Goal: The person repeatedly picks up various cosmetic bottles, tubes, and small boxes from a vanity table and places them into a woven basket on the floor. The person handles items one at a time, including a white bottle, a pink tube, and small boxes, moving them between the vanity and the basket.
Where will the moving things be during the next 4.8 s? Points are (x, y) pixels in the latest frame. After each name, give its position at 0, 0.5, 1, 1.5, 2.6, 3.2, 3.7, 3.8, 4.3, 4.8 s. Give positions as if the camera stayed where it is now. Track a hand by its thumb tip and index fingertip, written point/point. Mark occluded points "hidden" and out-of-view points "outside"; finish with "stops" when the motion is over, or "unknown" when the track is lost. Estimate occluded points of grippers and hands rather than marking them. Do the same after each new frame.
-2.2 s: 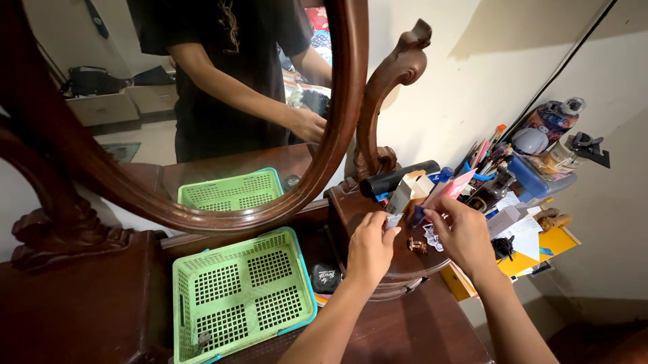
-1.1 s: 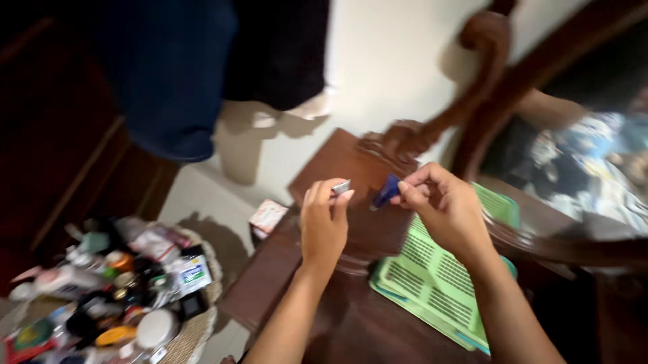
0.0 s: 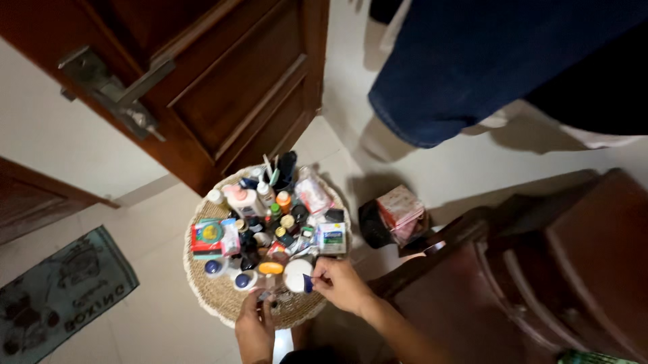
small silver-grey tube: (266, 295) (263, 310) (256, 309) (263, 305) hidden hidden hidden hidden hidden hidden
small dark indigo tube: (307, 284) (288, 289) (277, 282) (277, 283) hidden hidden hidden hidden hidden hidden
left hand: (269, 299)/(264, 290) (262, 313)/(260, 306) (262, 309)/(260, 306) (268, 309)/(263, 304) (279, 264)/(274, 260) (484, 219)/(475, 207) outside outside outside outside
right hand: (313, 282)/(317, 278) (295, 291)/(298, 288) (282, 287)/(284, 282) (284, 282)/(283, 279) (305, 260)/(309, 254) (531, 259)/(524, 250) outside outside outside outside

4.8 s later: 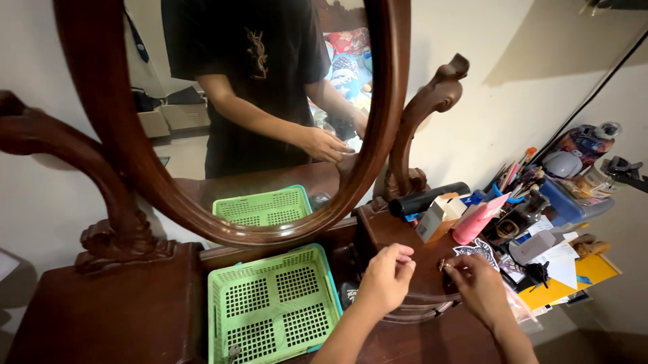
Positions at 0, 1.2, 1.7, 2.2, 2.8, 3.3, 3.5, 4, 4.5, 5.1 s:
small gold hair clip: (444, 266) (426, 260) (427, 262) (426, 263) (423, 265) hidden hidden hidden hidden hidden
black-and-white sticker: (476, 253) (476, 253) (476, 253) (466, 254) (449, 268) (438, 268) (439, 267) (440, 269) (393, 266) outside
left hand: (412, 263)/(410, 252) (408, 237)/(433, 246) (421, 245)/(431, 244) (421, 245)/(430, 243) (419, 248)/(424, 245) (401, 257)/(405, 252) (393, 261)/(397, 256) (380, 274)/(384, 268) (336, 290)/(336, 282) outside
right hand: (448, 268)/(451, 264) (443, 258)/(433, 244) (464, 270)/(462, 260) (473, 268)/(472, 263) (462, 272)/(468, 267) (449, 274)/(455, 268) (450, 274)/(456, 268) (450, 273)/(457, 266) (401, 273)/(405, 273) outside

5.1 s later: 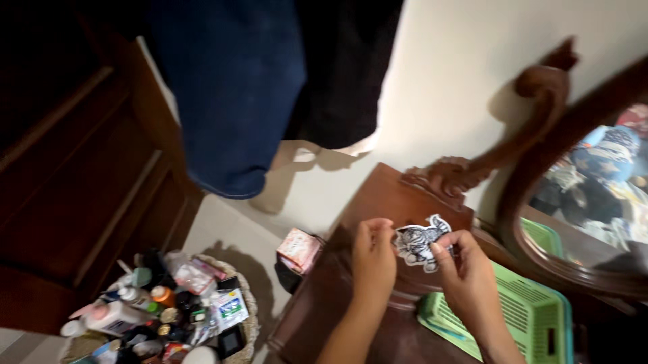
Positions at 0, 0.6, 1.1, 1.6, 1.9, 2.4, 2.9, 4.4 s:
black-and-white sticker: (421, 243) (233, 267) (228, 287) (230, 290) (228, 288) (231, 281) stops
left hand: (387, 228)/(389, 224) (211, 280)/(207, 277) (221, 305)/(223, 300) (231, 326)/(230, 324) (227, 336)/(229, 333) (219, 333)/(224, 341) (223, 336)/(225, 336) (232, 315)/(234, 313)
right hand: (433, 248)/(438, 250) (260, 268)/(265, 266) (255, 291)/(255, 288) (257, 303)/(254, 298) (253, 304)/(252, 298) (239, 319)/(236, 316) (239, 319)/(236, 316) (239, 286)/(240, 283)

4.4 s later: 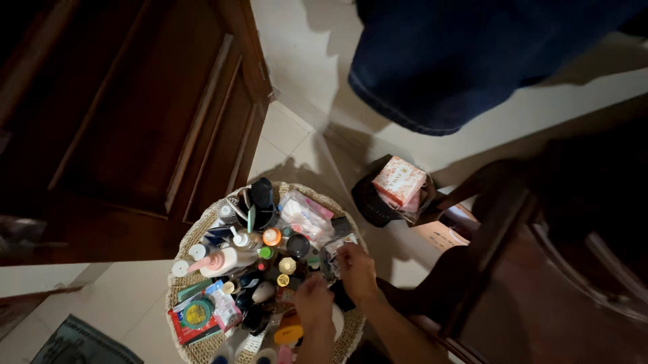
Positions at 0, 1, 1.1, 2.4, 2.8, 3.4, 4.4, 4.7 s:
left hand: (321, 280)/(321, 277) (613, 181)/(607, 175) outside outside outside outside outside outside
right hand: (340, 254)/(341, 250) outside outside outside outside outside outside outside

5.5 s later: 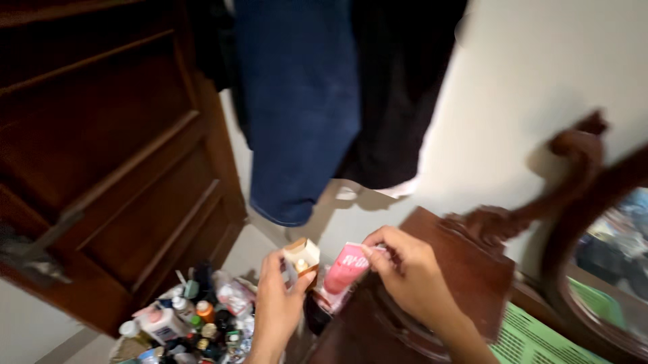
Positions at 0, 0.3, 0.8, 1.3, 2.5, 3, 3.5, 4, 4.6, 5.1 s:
small open cardboard box: (300, 260) (197, 293) (98, 356) outside outside outside outside stops
pink tube: (345, 269) (233, 280) (118, 321) outside outside outside stops
left hand: (310, 274)/(291, 252) (208, 303)/(193, 285) (109, 360)/(93, 347) outside outside outside (199, 273)/(203, 267) (358, 229)/(367, 222) outside outside
right hand: (368, 252)/(369, 249) (248, 263)/(253, 263) (124, 304)/(131, 298) (114, 355)/(119, 350) outside outside/(120, 358) (211, 276)/(215, 273) (413, 262)/(407, 261) outside outside

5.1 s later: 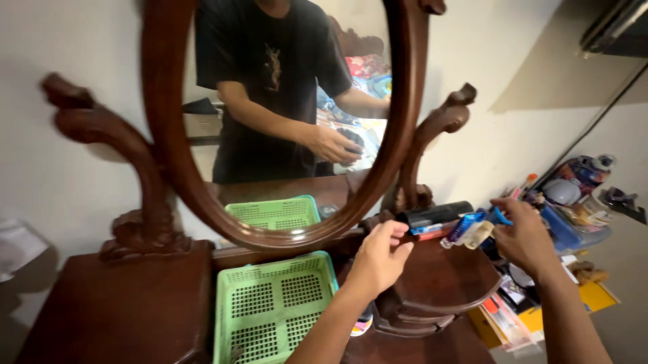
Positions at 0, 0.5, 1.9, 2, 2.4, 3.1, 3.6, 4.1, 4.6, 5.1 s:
shiny blue tube: (461, 229) (477, 214) outside outside outside hidden outside outside outside outside
white bottle with blue cap: (479, 234) (482, 232) outside outside outside outside outside hidden hidden hidden
left hand: (410, 245)/(405, 230) (474, 224)/(471, 206) outside outside unknown
right hand: (498, 225)/(495, 200) (485, 226)/(479, 207) outside/(95, 342) outside unknown

